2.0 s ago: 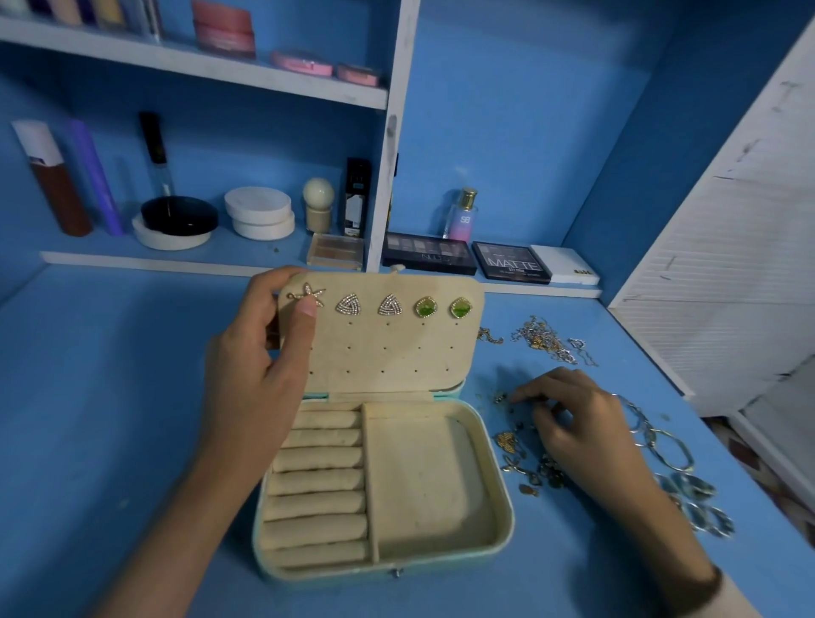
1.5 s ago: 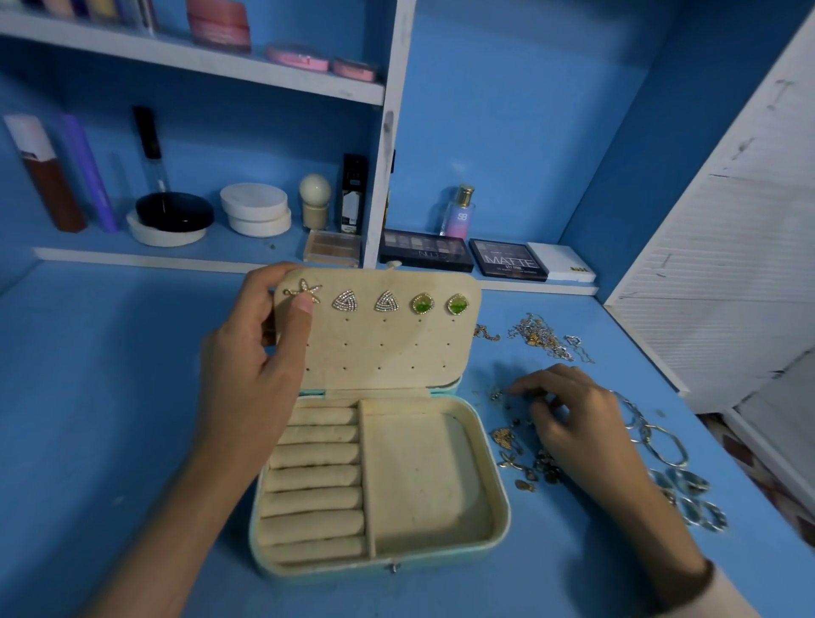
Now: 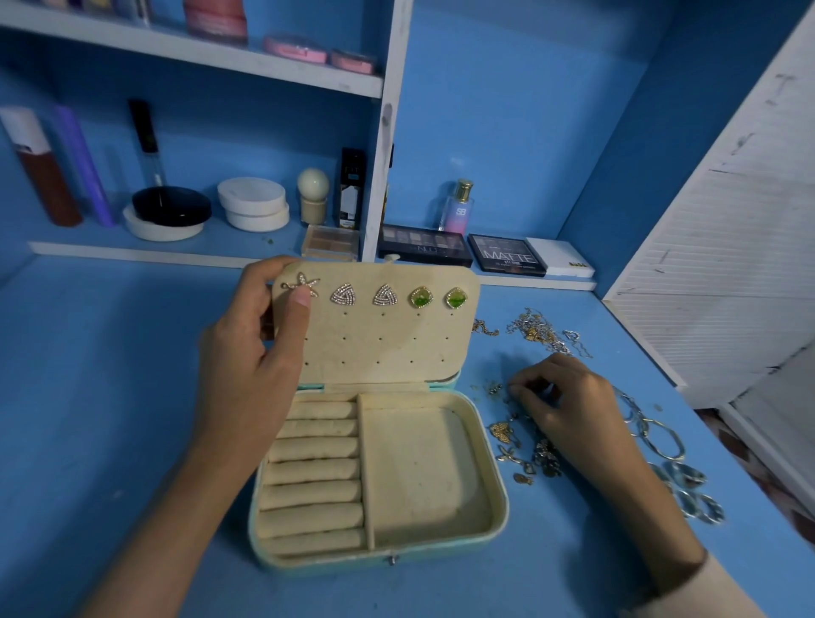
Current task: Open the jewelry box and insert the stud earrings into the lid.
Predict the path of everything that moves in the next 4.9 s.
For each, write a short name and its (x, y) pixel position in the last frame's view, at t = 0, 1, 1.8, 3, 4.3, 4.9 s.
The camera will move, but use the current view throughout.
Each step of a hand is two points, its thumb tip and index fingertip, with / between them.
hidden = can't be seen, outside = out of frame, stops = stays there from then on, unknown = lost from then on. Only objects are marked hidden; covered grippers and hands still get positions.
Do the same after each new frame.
cream earring panel of jewelry box lid: (373, 324) (378, 355) (345, 385) (359, 380) (379, 349) (384, 361)
left hand: (302, 290)/(309, 269) (296, 345)/(287, 321) (288, 382)/(278, 371) (290, 376)/(272, 364) (301, 336)/(284, 312) (300, 353)/(283, 335)
right hand: (514, 390)/(508, 390) (506, 266)/(493, 279) (290, 373)/(292, 381) (316, 317)/(307, 325) (480, 381)/(474, 377) (491, 318)/(486, 319)

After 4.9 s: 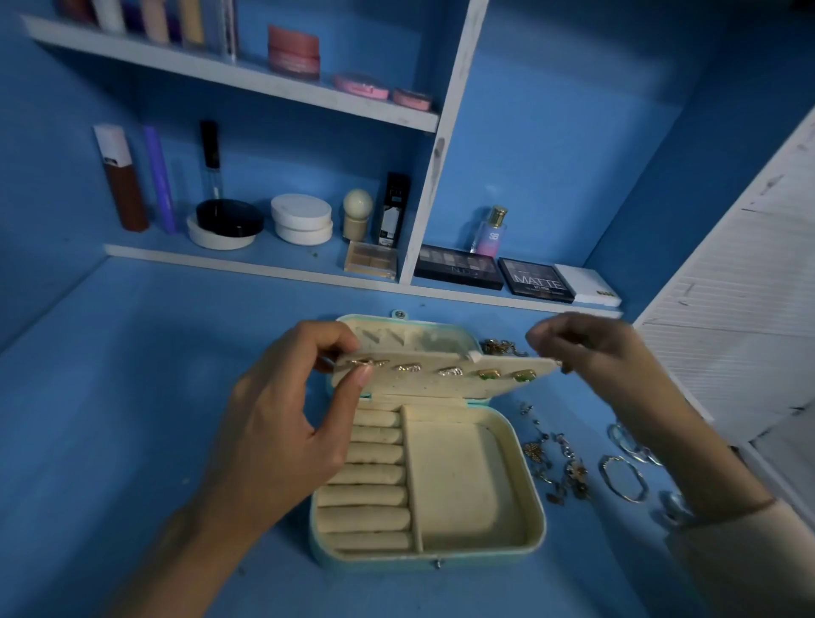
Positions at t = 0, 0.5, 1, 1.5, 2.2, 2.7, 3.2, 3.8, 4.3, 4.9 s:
cream earring panel of jewelry box lid: (442, 376) (439, 393) (433, 392) (432, 393) (435, 386) (433, 355) (427, 339) stops
left hand: (366, 363)/(352, 346) (360, 388)/(352, 379) (360, 386)/(351, 375) (358, 384)/(349, 375) (358, 377)/(348, 370) (371, 332)/(355, 326) (372, 317)/(362, 286) (369, 325)/(362, 285) stops
right hand: (528, 341)/(524, 342) (379, 360)/(369, 369) (374, 371)/(365, 381) (381, 382)/(366, 384) (372, 378)/(363, 384) (479, 317)/(468, 286) (521, 426)/(529, 360) (587, 459)/(556, 431) (622, 468)/(582, 453) (600, 473)/(564, 463)

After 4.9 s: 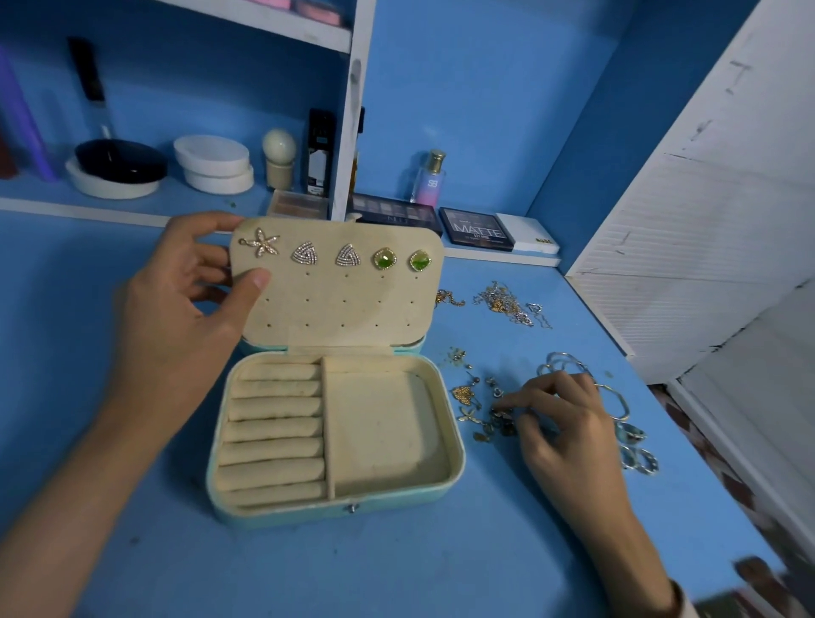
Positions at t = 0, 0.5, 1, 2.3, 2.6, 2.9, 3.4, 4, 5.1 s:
gold starfish stud earring: (469, 415) (469, 415) (469, 415) (446, 339) (308, 310) (280, 288) (266, 285) (264, 273) (272, 274)
left hand: (272, 269)/(256, 222) (271, 270)/(258, 223) (268, 268)/(257, 219) (269, 273)/(254, 227) (249, 267)/(252, 221) (251, 267)/(252, 217) (242, 262)/(251, 217) (252, 272)/(258, 216) (272, 275)/(252, 224)
right hand: (526, 410)/(493, 403) (549, 421)/(512, 415) (495, 406)/(482, 406) (441, 362)/(440, 341) (317, 306)/(305, 302) (283, 288)/(278, 286) (272, 285)/(262, 280) (273, 272)/(279, 268) (468, 338)/(456, 337)

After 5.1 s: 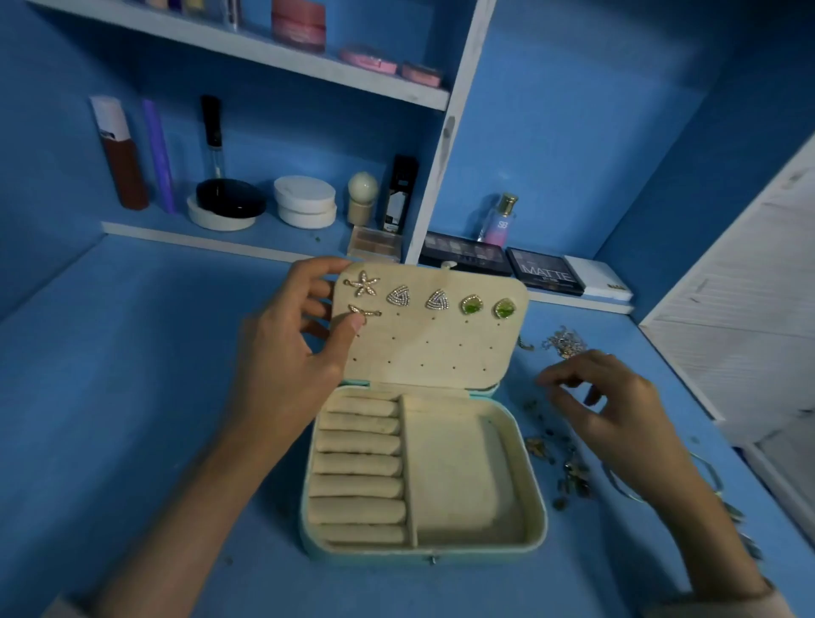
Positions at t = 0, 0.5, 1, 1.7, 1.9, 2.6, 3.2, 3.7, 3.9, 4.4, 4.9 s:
cream earring panel of jewelry box lid: (428, 327) (428, 326) (428, 326) (440, 349) (441, 388) (437, 403) (436, 407) (438, 407) (438, 406) (439, 403) (439, 398)
gold starfish stud earring: (364, 312) (362, 313) (362, 312) (367, 341) hidden hidden hidden hidden hidden hidden hidden
left hand: (364, 313)/(355, 267) (365, 316)/(354, 265) (362, 315)/(353, 265) (376, 344)/(352, 317) (350, 380)/(344, 365) (332, 390)/(333, 386) (332, 388)/(331, 388) (331, 389)/(333, 387) (329, 386)/(330, 384) (333, 384)/(329, 382) (336, 379)/(333, 377)
right hand: (544, 388)/(533, 386) (517, 416)/(512, 408) (529, 396)/(523, 395) (573, 320)/(565, 319) (531, 296)/(515, 297) (364, 370)/(352, 379) (352, 385)/(339, 388) (363, 386)/(344, 390) (360, 386)/(343, 392) (360, 384)/(348, 396) (375, 369)/(359, 367)

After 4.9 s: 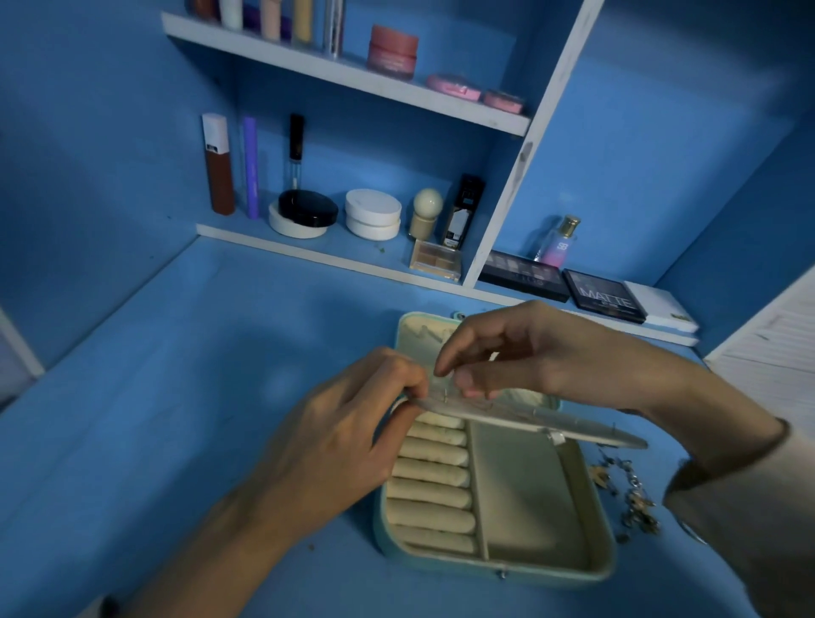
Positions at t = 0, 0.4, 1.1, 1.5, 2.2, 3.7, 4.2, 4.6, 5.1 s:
cream earring panel of jewelry box lid: (520, 417) (520, 382) (495, 344) (488, 342) (494, 341) stops
gold starfish stud earring: hidden (444, 368) (443, 322) stops
small gold leaf earring: hidden hidden hidden hidden hidden (661, 482) (573, 406) (482, 349) (468, 344)
left hand: (417, 388)/(418, 386) (442, 369)/(431, 353) (437, 332)/(439, 285) (428, 342)/(433, 284) (435, 343)/(463, 296) (432, 341)/(459, 290) (433, 341)/(449, 291) (442, 340)/(447, 282) (437, 341)/(445, 284)
right hand: (455, 382)/(439, 379) (656, 324)/(572, 347) (632, 439)/(632, 404) (654, 486)/(624, 463) (696, 492)/(646, 480) (670, 485)/(662, 483) (589, 407)/(583, 399) (504, 344)/(496, 338) (487, 334)/(480, 327)

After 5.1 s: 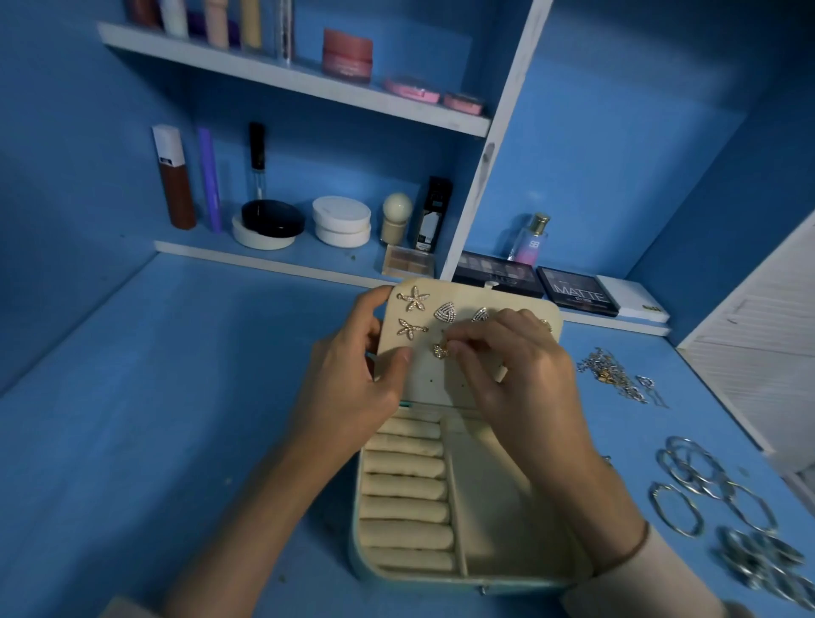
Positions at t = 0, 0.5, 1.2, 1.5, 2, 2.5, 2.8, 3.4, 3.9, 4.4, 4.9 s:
left hand: (408, 349)/(411, 292) (410, 349)/(412, 291) (441, 336)/(416, 309) (446, 340)/(422, 308) (445, 348)/(424, 308) (445, 347)/(423, 306) (449, 350)/(426, 308) (449, 346)/(427, 308) (445, 339)/(423, 310) (452, 338)/(425, 309) (452, 338)/(423, 310)
right hand: (457, 340)/(450, 333) (451, 334)/(448, 331) (460, 336)/(452, 327) (467, 337)/(450, 327) (459, 342)/(454, 331) (461, 347)/(455, 338) (458, 346)/(454, 338) (458, 340)/(457, 334) (459, 344)/(453, 340) (572, 337)/(561, 331) (585, 423)/(583, 420)

